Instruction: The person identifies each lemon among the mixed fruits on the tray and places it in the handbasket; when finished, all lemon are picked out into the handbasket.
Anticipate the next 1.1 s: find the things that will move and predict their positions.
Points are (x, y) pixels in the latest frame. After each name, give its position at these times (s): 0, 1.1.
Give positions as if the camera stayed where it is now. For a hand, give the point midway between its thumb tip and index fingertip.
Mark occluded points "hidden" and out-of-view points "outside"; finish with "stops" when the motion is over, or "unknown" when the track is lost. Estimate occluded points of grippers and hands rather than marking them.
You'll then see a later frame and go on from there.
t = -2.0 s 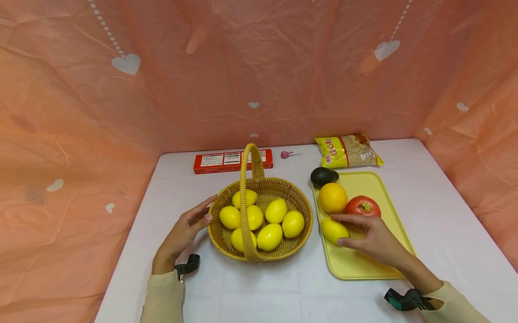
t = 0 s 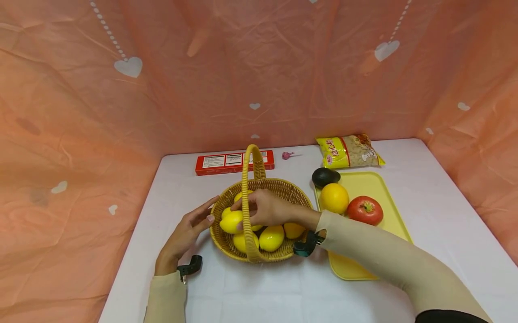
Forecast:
yellow lemon: (235, 222) (254, 224)
right hand: (231, 219) (246, 211)

